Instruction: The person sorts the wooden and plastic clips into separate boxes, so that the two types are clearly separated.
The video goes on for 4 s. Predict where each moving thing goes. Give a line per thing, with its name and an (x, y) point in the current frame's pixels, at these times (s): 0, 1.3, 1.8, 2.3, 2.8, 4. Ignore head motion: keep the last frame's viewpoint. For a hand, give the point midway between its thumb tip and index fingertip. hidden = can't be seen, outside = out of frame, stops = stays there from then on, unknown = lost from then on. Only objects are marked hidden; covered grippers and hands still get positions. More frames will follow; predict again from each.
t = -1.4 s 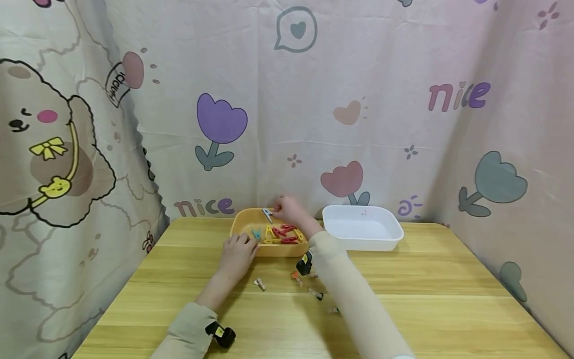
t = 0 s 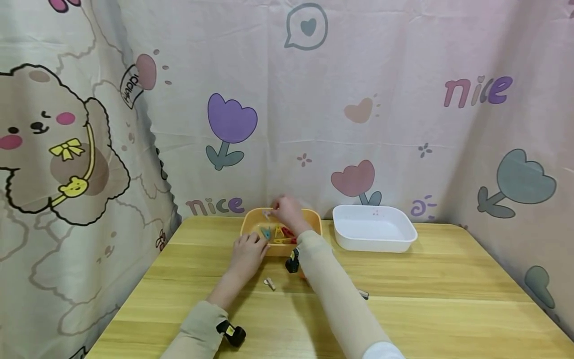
right hand: (267, 213) (287, 214) (306, 214) (332, 218) (358, 229) (385, 242)

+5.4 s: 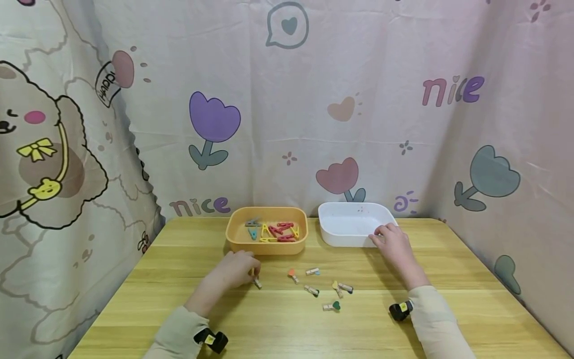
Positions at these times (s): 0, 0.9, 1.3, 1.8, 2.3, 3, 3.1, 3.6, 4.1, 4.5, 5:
wooden clip with white heart: (257, 282) (268, 272) (275, 266) (284, 258) (305, 242) (322, 212) (324, 209) (331, 201) (330, 205) (332, 206) (330, 225)
left hand: (248, 282) (259, 275) (265, 270) (274, 262) (295, 242) (313, 211) (316, 209) (321, 203) stops

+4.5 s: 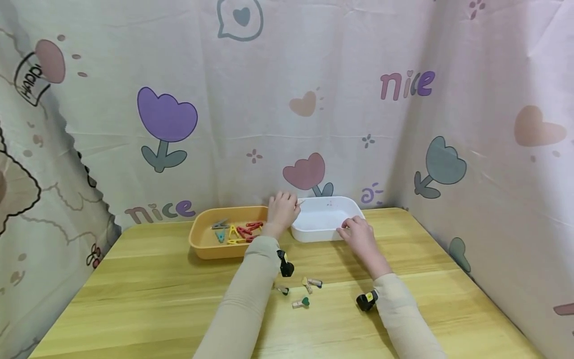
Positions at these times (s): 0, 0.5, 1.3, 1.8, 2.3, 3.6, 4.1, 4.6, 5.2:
wooden clip with white heart: (300, 202) (299, 221) stops
wooden clip with orange heart: (263, 277) (263, 277) (263, 277) (263, 277) (263, 277) (264, 277) (265, 277) (264, 274) (270, 241)
left hand: (291, 206) (292, 202) (285, 217) (273, 228) (264, 248) (254, 276) (256, 279) (254, 276) (263, 245)

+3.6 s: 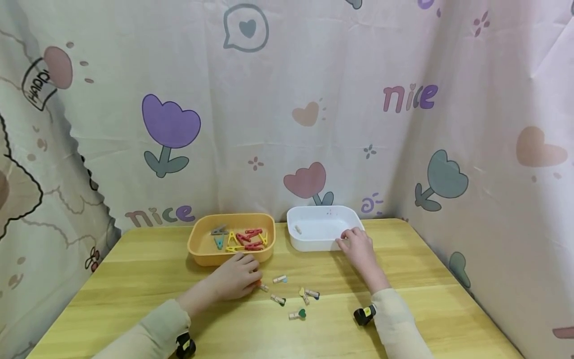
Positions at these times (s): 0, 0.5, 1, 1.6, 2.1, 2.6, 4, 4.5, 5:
wooden clip with orange heart: (262, 286) (262, 286) (262, 283) (269, 251) (285, 231) (294, 221) (310, 231) stops
left hand: (252, 285) (253, 289) (252, 286) (262, 254) (277, 234) (288, 222) (306, 213) (303, 224) (292, 246)

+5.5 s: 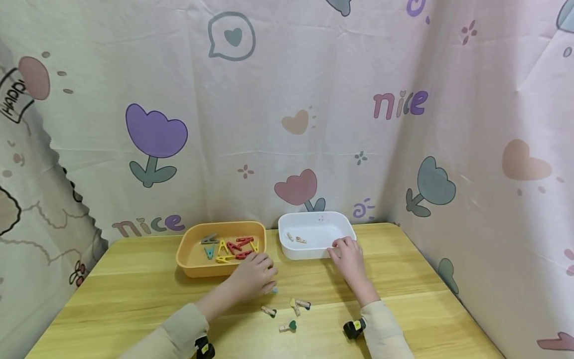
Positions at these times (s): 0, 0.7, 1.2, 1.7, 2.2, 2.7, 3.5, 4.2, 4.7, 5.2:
wooden clip with light blue heart: (273, 289) (272, 290) (274, 288) (281, 277) (287, 257) (291, 242) (297, 229) (301, 223) stops
left hand: (269, 282) (260, 292) (261, 291) (269, 279) (274, 259) (278, 244) (285, 232) (290, 226) stops

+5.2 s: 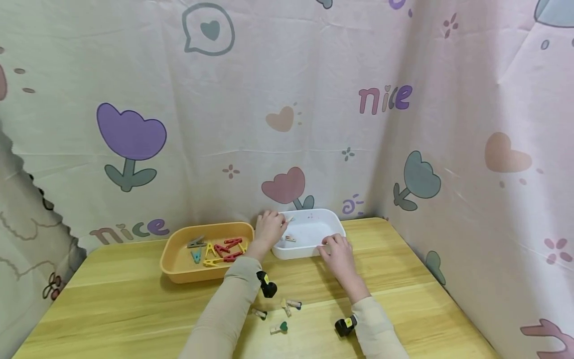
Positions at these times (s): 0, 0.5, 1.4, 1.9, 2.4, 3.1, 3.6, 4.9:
wooden clip with light blue heart: (290, 219) (287, 233) stops
left hand: (280, 225) (278, 222) (275, 227) (270, 235) (261, 246) (249, 273) (247, 290) (246, 319)

